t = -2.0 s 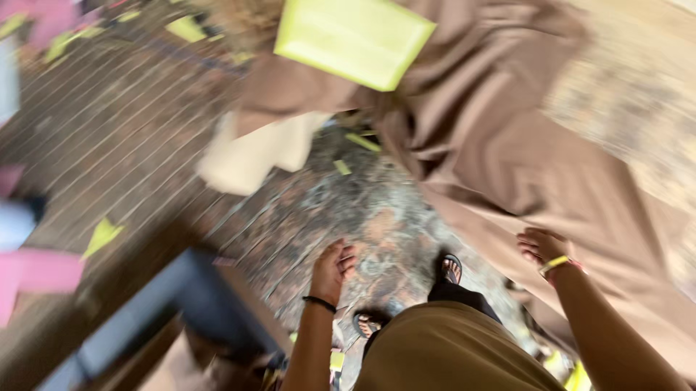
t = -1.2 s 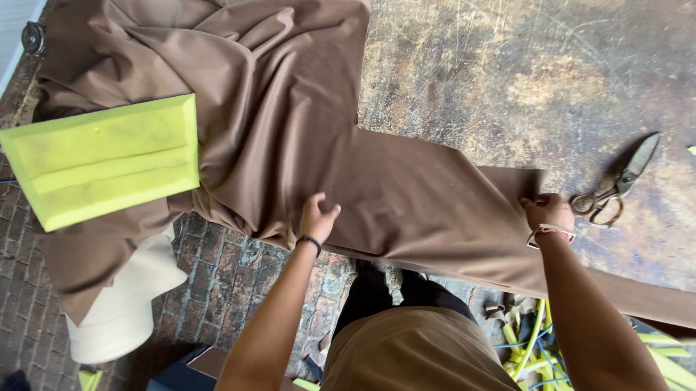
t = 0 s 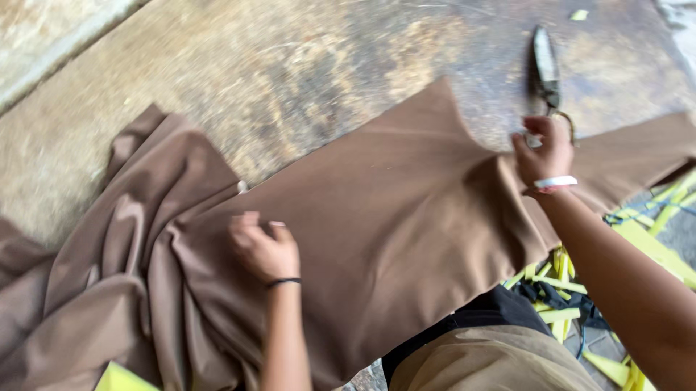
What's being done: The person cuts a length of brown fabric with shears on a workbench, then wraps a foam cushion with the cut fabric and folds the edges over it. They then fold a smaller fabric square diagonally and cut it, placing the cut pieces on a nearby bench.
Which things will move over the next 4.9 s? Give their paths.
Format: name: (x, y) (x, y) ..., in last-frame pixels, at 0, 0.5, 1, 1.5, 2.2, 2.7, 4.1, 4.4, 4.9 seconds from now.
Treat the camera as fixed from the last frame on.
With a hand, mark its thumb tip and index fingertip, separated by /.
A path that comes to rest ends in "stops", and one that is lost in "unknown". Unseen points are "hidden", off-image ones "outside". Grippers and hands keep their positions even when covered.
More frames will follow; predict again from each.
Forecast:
large brown fabric sheet: (228, 272) (349, 235) (363, 237) (319, 242) (306, 261) (212, 282) (151, 278) (171, 260) (166, 267)
large metal shears: (547, 87) (547, 87) (509, 79) (478, 154) (452, 171) (369, 219) (229, 214) (227, 193) (293, 248)
left hand: (273, 222)/(252, 214) (507, 157)/(489, 135) (483, 114)/(471, 100) (451, 190)/(439, 172) (435, 209)/(420, 192) (369, 248)/(352, 234) (250, 222)/(233, 193) (236, 207)/(224, 180) (287, 261)/(282, 244)
right hand: (515, 136)/(528, 123) (677, 160)/outside outside (667, 126)/(646, 120) outside (441, 237)/(414, 221) (218, 139)/(207, 116) (404, 225)/(397, 186) (427, 140)/(442, 98)

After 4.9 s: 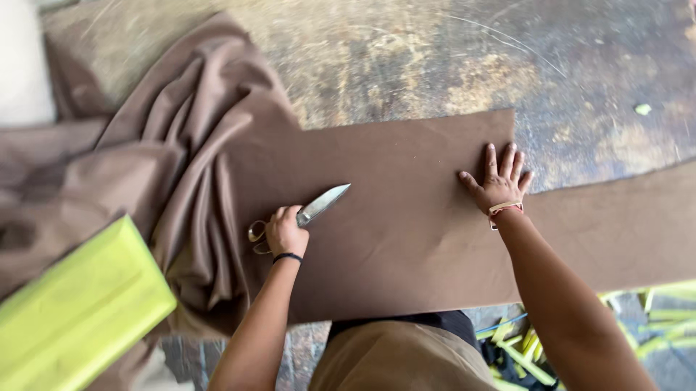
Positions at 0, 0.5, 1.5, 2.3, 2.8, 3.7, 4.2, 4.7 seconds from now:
large metal shears: (308, 214) (263, 217) (214, 251) (250, 234) (488, 212) (507, 186) (502, 184) (531, 179)
yellow-green foam cushion: (82, 310) (82, 310) (77, 293) (19, 313) (309, 208) (401, 190) (398, 188) (395, 192)
left hand: (296, 225)/(298, 208) (271, 227)/(259, 211) (180, 272)/(158, 255) outside (220, 219)/(221, 217) (333, 200)/(317, 198) (331, 201)/(316, 202) (367, 216)/(346, 196)
right hand: (462, 175)/(492, 146) (363, 240)/(359, 231) (224, 282)/(243, 284) (251, 267)/(271, 272) (460, 234)/(450, 235) (485, 207)/(478, 214) (482, 204)/(476, 210) (523, 217)/(530, 225)

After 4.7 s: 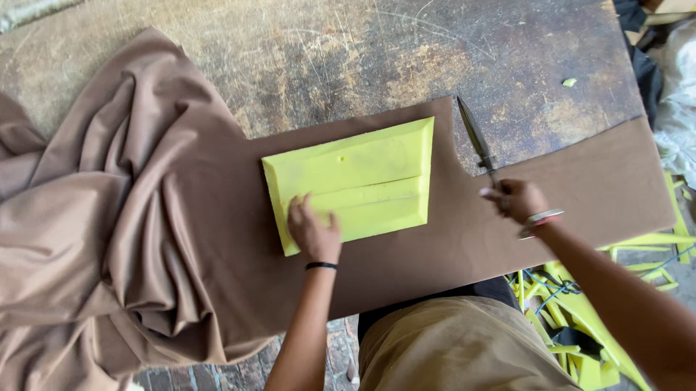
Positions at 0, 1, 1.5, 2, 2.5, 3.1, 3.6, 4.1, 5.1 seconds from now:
large metal shears: (484, 154) (446, 111) (441, 127) (439, 153) (430, 173) (459, 212) (423, 214) (397, 220) (338, 226)
yellow-green foam cushion: (353, 185) (330, 177) stops
left hand: (331, 213)/(307, 195) (396, 186)/(338, 156) (396, 186)/(338, 156) (396, 186)/(338, 156) (396, 186)/(338, 155) (394, 184)/(337, 153) (337, 255)/(289, 254) (377, 264)/(308, 262) (386, 272)/(318, 253)
right hand: (481, 192)/(490, 199) (480, 93)/(459, 77) (471, 107)/(459, 90) (472, 135)/(455, 116) (456, 156)/(441, 140) (487, 225)/(493, 208) (458, 228)/(466, 208) (417, 235)/(430, 219) (365, 241)/(381, 222)

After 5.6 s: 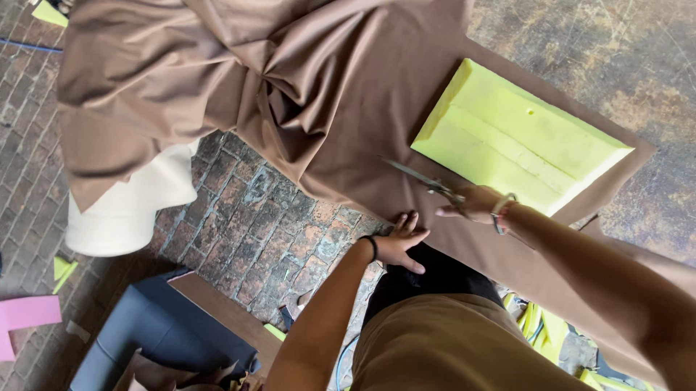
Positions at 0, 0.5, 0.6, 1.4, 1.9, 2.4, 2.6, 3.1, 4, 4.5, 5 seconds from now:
large metal shears: (433, 186) (408, 177) (406, 180) (365, 197) (383, 170) (398, 135) (403, 127) (423, 90) (434, 50) (445, 16) (453, 56)
left hand: (421, 277)/(426, 230) (347, 158)/(351, 154) (348, 136)/(350, 127) (372, 149)/(398, 101) (363, 159)/(398, 104) (355, 157)/(398, 104) (355, 157)/(398, 104) (356, 154)/(397, 101) (375, 97)/(405, 49) (354, 102)/(389, 71) (365, 99)/(412, 47)
right hand: (434, 213)/(446, 197) (407, 209)/(428, 208) (402, 212)/(418, 212) (343, 215)/(340, 235) (358, 189)/(359, 208) (373, 157)/(368, 177) (375, 148)/(371, 168) (391, 119)/(388, 142) (406, 66)/(393, 83) (422, 17)/(406, 30) (412, 87)/(401, 105)

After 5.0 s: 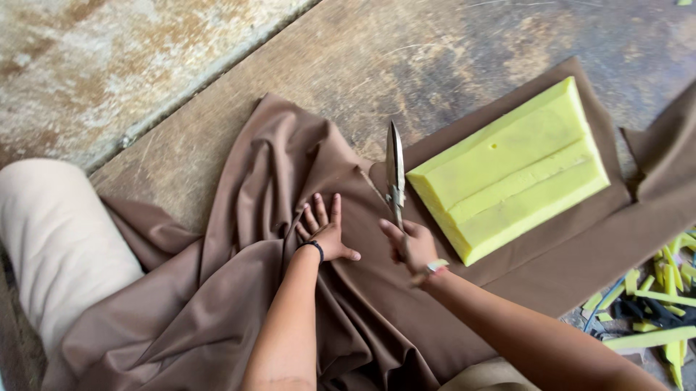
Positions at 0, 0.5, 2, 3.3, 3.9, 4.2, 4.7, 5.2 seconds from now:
large metal shears: (396, 190) (668, 237) outside stops
yellow-green foam cushion: (509, 171) (509, 171) (484, 151) (477, 227) stops
rectangular brown fabric piece: (506, 179) (506, 179) (505, 169) (413, 231) (331, 265) (313, 225) (425, 180) (437, 154)
left hand: (358, 259)/(334, 193) (350, 256)/(331, 209) (425, 238)/(418, 229) (330, 319)/(298, 299) (228, 322)/(196, 307) (185, 355)/(120, 352) (365, 272)/(336, 268) (333, 242)/(317, 238)
right hand: (384, 222)/(393, 238) (597, 256)/(592, 276) (548, 127)/(540, 136) (474, 148)/(418, 181) (393, 165)/(381, 169) (401, 97)/(382, 78) (507, 149)/(501, 137) (504, 83)/(484, 75)

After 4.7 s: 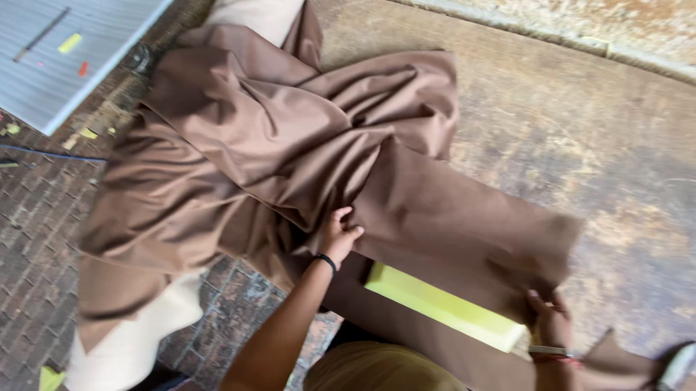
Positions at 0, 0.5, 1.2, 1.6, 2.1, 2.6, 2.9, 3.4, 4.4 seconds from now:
rectangular brown fabric piece: (462, 234) (486, 220) (467, 276) (469, 287) (459, 286) (455, 287) (457, 291) stops
left hand: (362, 229)/(352, 206) (376, 184)/(372, 172) (365, 279)/(369, 264) (359, 291)/(365, 274) (357, 294)/(358, 279) (351, 295)/(353, 277) (454, 312)/(464, 286) (425, 279)/(419, 245) (449, 295)/(459, 267)
right hand: (531, 291)/(539, 281) (588, 248)/(583, 229) (550, 343)/(547, 337) (565, 359)/(567, 353) (530, 357)/(542, 355) (528, 362)/(541, 358) (481, 338)/(495, 315) (478, 294)/(516, 278) (456, 293)/(480, 264)

